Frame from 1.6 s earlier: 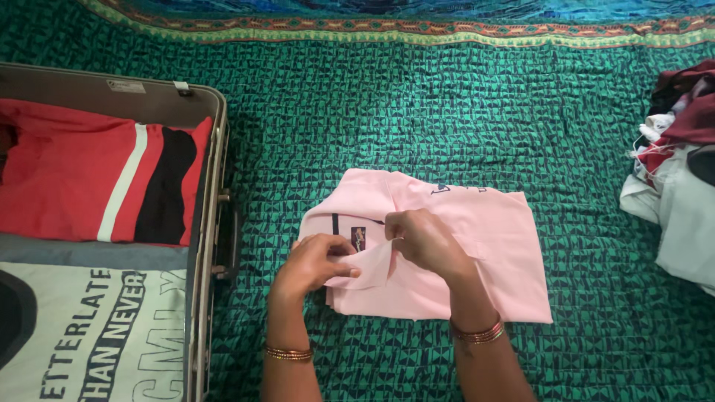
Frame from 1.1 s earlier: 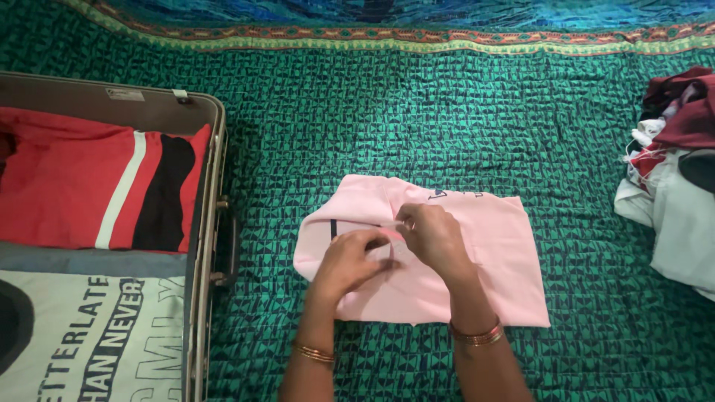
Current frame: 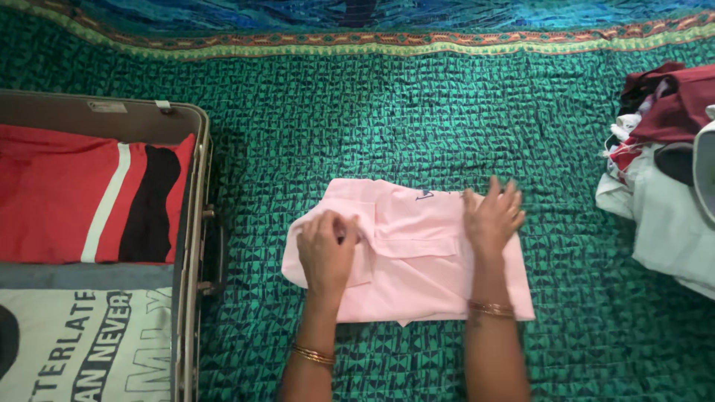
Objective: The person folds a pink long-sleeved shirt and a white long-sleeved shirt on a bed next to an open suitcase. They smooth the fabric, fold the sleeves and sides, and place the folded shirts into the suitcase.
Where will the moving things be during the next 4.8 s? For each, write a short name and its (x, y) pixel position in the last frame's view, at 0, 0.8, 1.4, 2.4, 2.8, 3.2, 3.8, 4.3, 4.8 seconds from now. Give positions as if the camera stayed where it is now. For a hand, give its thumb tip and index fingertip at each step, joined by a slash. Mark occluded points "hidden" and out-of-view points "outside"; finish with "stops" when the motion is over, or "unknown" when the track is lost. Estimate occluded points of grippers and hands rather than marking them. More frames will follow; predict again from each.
pink collared shirt: (411, 252) (430, 255) (422, 265) (433, 300) (438, 286) (428, 284) (411, 296) (410, 284) (97, 267)
left hand: (357, 227)/(343, 232) (348, 192)/(342, 189) (337, 203)/(325, 184) (405, 261)/(404, 245) (418, 249)/(409, 219) (416, 250)/(407, 220) (398, 252)/(374, 219) (385, 234)/(334, 213) (210, 102)/(170, 79)
right hand: (470, 196)/(495, 184) (464, 196)/(496, 184) (464, 194)/(491, 184) (432, 259)/(446, 232) (502, 207)/(500, 197) (501, 199)/(503, 198) (479, 244)/(514, 223) (473, 244)/(500, 246) (304, 179)/(300, 158)

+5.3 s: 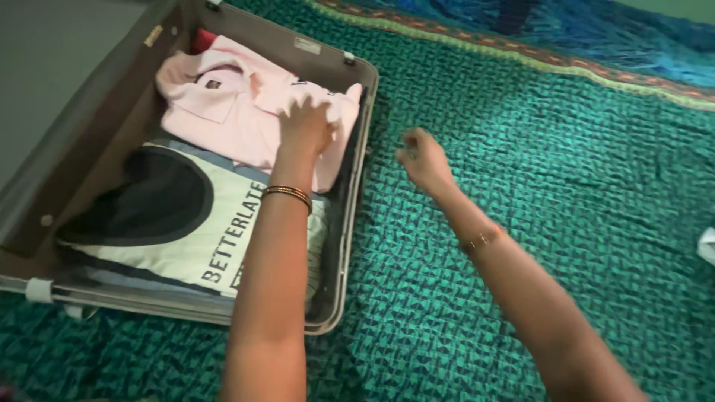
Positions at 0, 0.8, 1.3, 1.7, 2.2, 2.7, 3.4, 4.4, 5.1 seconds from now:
white printed long-sleeved shirt: outside outside outside outside (590, 267) (577, 246) (560, 166) (559, 241) (624, 136)
left hand: (329, 126)/(323, 105) (542, 263)/(538, 233) (543, 264)/(537, 236) (582, 259)/(566, 212) (506, 229)/(514, 194) (518, 280)/(519, 269) (438, 203)/(447, 192) (420, 223)/(440, 216) (431, 66)/(450, 46)
right hand: (400, 156)/(410, 141) (614, 260)/(635, 240) outside outside (641, 269)/(638, 250) (604, 157)/(626, 128) (610, 127)/(650, 72) (491, 276)/(510, 235) outside

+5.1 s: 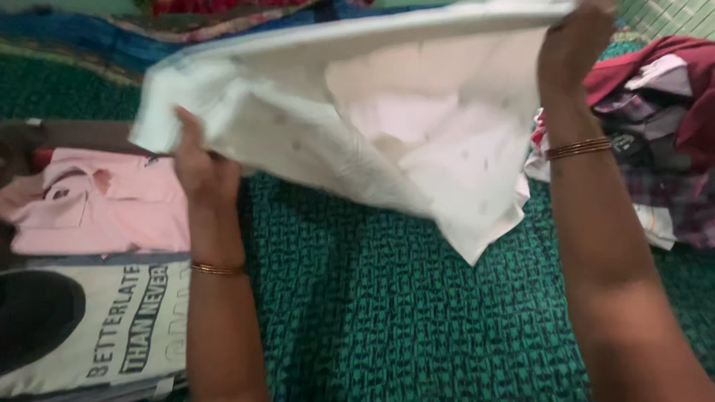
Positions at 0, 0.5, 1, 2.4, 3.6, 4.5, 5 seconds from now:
white printed long-sleeved shirt: (380, 117) (382, 221) (401, 225) (407, 186) (399, 207) (390, 200) (395, 220)
left hand: (189, 120)/(209, 98) (275, 324)/(267, 321) (318, 279)/(278, 231) (352, 252)/(343, 230) (338, 249)/(326, 235) (354, 197)/(333, 179) (347, 196)/(328, 179)
right hand: (568, 33)/(568, 23) (512, 234)/(510, 237) (435, 255)/(427, 217) (419, 219)/(421, 185) (412, 237)/(412, 238) (430, 206)/(438, 207) (415, 153)/(416, 152)

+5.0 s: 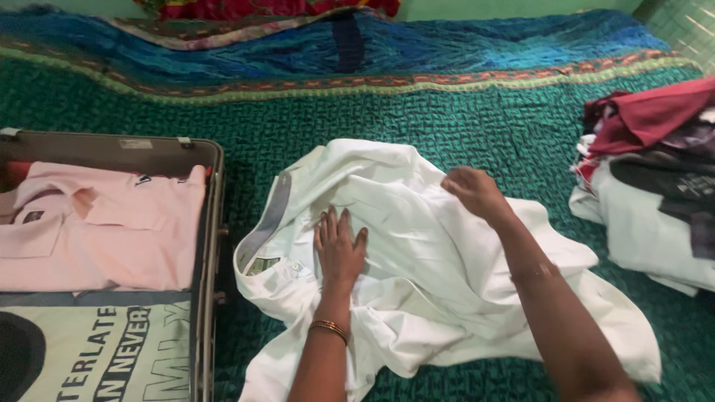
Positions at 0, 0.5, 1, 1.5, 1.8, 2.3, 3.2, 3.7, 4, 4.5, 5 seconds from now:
white printed long-sleeved shirt: (419, 262) (412, 284) (392, 276) (387, 239) (384, 238) (406, 241) (409, 237) (400, 240) (400, 253) (390, 253) (408, 261)
left hand: (365, 231)/(344, 209) (371, 240)/(353, 212) (351, 258)/(341, 241) (342, 231)/(338, 220) (347, 228)/(344, 216) (357, 238)/(353, 225) (351, 229)/(339, 217) (292, 217)/(296, 205) (244, 225)/(260, 202) (262, 225)/(273, 209) (271, 224)/(282, 209)
right hand: (446, 186)/(447, 184) (413, 262)/(392, 258) (386, 217)/(380, 204) (398, 134)/(393, 120) (453, 200)/(458, 179) (454, 209)/(454, 183) (448, 191)/(439, 178) (345, 233)/(338, 200) (337, 193)/(318, 187) (551, 190)/(557, 187) (465, 194)/(466, 191)

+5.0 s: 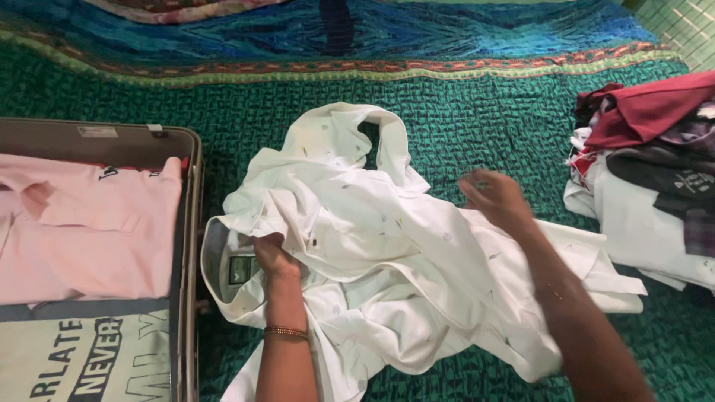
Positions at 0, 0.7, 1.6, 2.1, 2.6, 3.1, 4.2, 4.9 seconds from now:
white printed long-sleeved shirt: (402, 257) (393, 252) (394, 217) (396, 237) (427, 272) (425, 262) (411, 258) (420, 249)
left hand: (255, 220)/(267, 203) (273, 216)/(274, 205) (281, 267)/(276, 243) (285, 347)/(244, 319) outside/(273, 378) (287, 360)/(239, 341) (271, 290)/(272, 264) (270, 275)/(258, 259)
right hand: (463, 188)/(463, 185) (492, 237)/(492, 222) (504, 242)/(502, 210) (558, 291)/(543, 282) (497, 315)/(484, 300) (523, 266)/(551, 243) (431, 247)/(424, 242) (304, 255)/(309, 224)

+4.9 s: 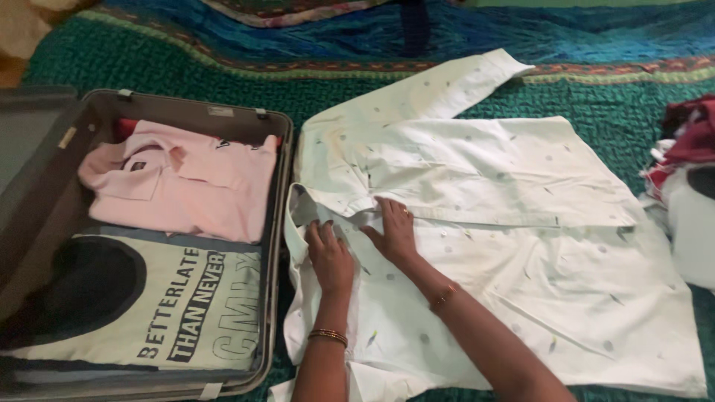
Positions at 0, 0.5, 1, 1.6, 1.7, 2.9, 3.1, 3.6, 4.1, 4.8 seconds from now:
white printed long-sleeved shirt: (475, 234) (469, 238) (466, 238) (472, 243) (468, 242) (469, 250) (464, 249) (468, 248) (480, 249) (476, 245)
left hand: (336, 237)/(328, 222) (313, 221)/(284, 198) (310, 218)/(305, 202) (336, 243)/(326, 220) (333, 243)/(324, 223) (315, 237)/(311, 213) (387, 239)/(374, 213) (467, 269)/(464, 235) (517, 258)/(513, 234) (507, 255)/(503, 241)
right hand: (366, 225)/(374, 199) (349, 245)/(344, 233) (354, 248)/(347, 238) (493, 216)/(502, 200) (523, 225)/(553, 216) (522, 246)/(513, 235) (519, 239)/(516, 228) (603, 227)/(592, 228) (661, 213)/(705, 212) (625, 222)/(651, 228)

